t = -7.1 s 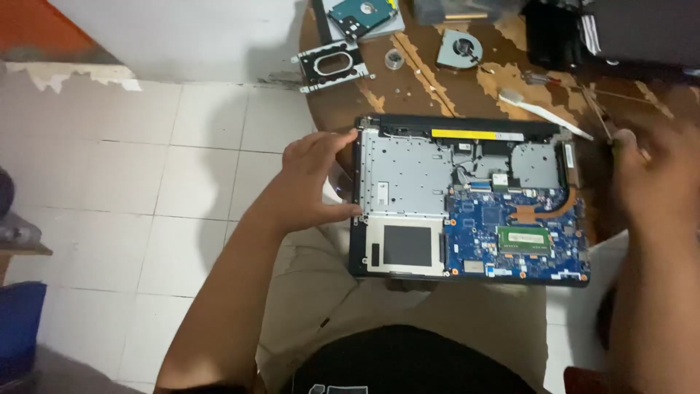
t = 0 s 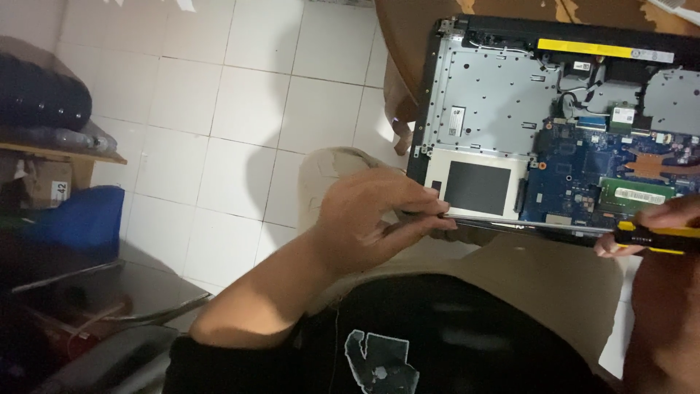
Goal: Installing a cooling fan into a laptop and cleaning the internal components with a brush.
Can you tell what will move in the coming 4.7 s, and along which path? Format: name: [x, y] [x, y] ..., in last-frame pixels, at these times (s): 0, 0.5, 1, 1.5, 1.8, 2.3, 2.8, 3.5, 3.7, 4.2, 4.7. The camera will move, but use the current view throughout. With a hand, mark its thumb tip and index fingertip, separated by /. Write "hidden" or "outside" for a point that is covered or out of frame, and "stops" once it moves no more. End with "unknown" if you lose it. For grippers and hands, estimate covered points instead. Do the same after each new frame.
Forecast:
yellow and black screwdriver: [612, 231] [626, 159] [665, 115] [670, 103] [630, 85] [564, 60] [550, 62] [550, 57] [536, 55] [440, 51] [432, 49]
small black screw: hidden hidden [512, 109] [521, 98] [488, 97] [448, 94] [444, 95] [445, 93] [440, 93] [410, 94] hidden
left hand: [445, 226]/[434, 200] [482, 179]/[483, 156] [532, 124]/[548, 77] [435, 99]/[437, 51] [436, 144]/[440, 64] [431, 146]/[437, 64] [436, 152]/[436, 61] [436, 152]/[436, 61] [437, 154]/[437, 63] [435, 153]/[435, 63] [415, 99]/[437, 62]
right hand: [692, 234]/[650, 218] outside outside outside outside/[664, 72] [637, 36]/[598, 40] [608, 54]/[580, 46] [604, 45]/[580, 34] [588, 34]/[567, 32] [444, 20]/[456, 8] [457, 6]/outside

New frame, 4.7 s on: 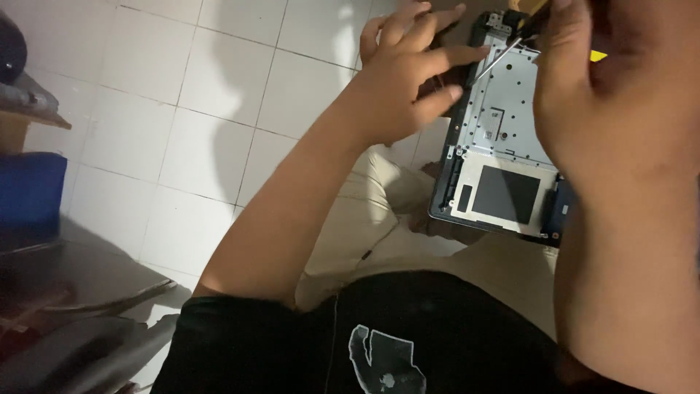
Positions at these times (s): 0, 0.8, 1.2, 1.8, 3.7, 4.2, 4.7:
yellow and black screwdriver: [516, 41] [521, 41] [522, 38] [522, 35] hidden hidden [668, 241]
left hand: [457, 93]/[484, 55] [487, 78]/[493, 69] [496, 60]/[498, 61] [499, 66]/[485, 64] outside outside outside
right hand: outside outside/[560, 40] unknown

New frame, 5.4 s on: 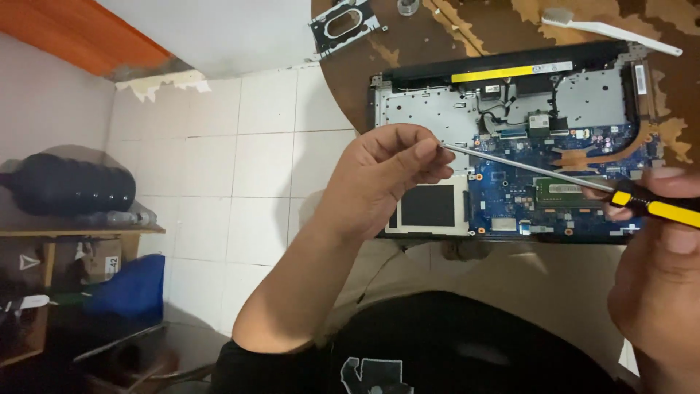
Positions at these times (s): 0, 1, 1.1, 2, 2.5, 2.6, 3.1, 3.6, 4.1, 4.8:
yellow and black screwdriver: [602, 189] [598, 182] [600, 179] [595, 160] [594, 150] [596, 148] [577, 137] [446, 131] [442, 127] [437, 126]
small black screw: [441, 144] [445, 147] [446, 147] [441, 139] [444, 139] [447, 139] [434, 139] [364, 166] [372, 164] [374, 163]
left hand: [429, 147]/[437, 148] [432, 145]/[442, 146] [434, 148]/[443, 146] [432, 138]/[439, 137] [432, 139]/[443, 136] [428, 133]/[444, 137] [330, 123]/[345, 98] [355, 164]/[366, 171] [358, 169]/[378, 177] [358, 172]/[376, 166]
right hand: [668, 216]/[652, 168] [659, 208]/[642, 169] [670, 207]/[642, 170] [663, 172]/[635, 149] [664, 159]/[637, 139] [664, 157]/[640, 137] [643, 140]/[668, 126] [471, 113]/[491, 104] [456, 114]/[464, 104] [448, 111]/[454, 105]

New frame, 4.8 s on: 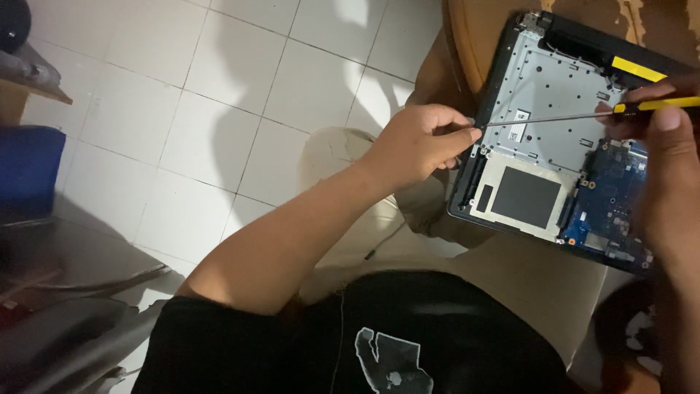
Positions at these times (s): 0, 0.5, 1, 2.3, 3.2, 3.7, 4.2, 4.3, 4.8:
yellow and black screwdriver: [610, 113] [601, 112] [561, 88] [580, 94] [551, 89] [657, 100] [596, 337] [561, 330] hidden
left hand: [475, 132]/[475, 129] [477, 133]/[475, 131] [473, 126]/[472, 147] [498, 126]/[521, 120] [499, 121]/[508, 130] [444, 125]/[492, 118] [476, 134]/[484, 131] [473, 133]/[489, 128] [537, 25]/[559, 27]
right hand: [665, 103]/[640, 95] [644, 102]/[632, 92] [555, 64]/[608, 10] [583, 85]/[619, 16] [579, 91]/[629, 24] outside/[676, 123] [591, 362]/[593, 334] [567, 359]/[582, 344] [498, 293]/[486, 266]

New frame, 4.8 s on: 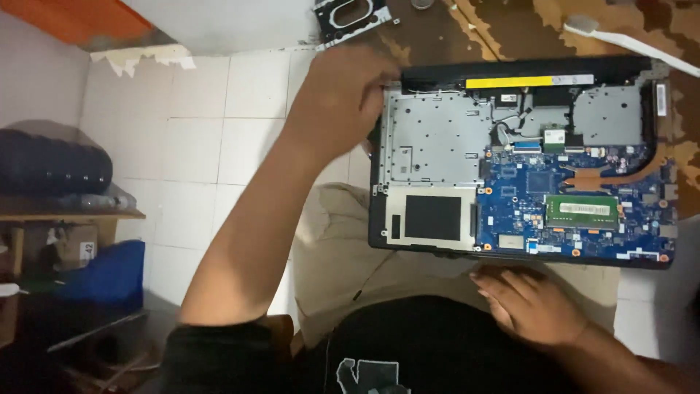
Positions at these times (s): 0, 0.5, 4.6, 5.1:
left hand: [375, 83]/[398, 77] [447, 34]/[437, 39] [437, 188]/[434, 169] [442, 197]/[438, 172]

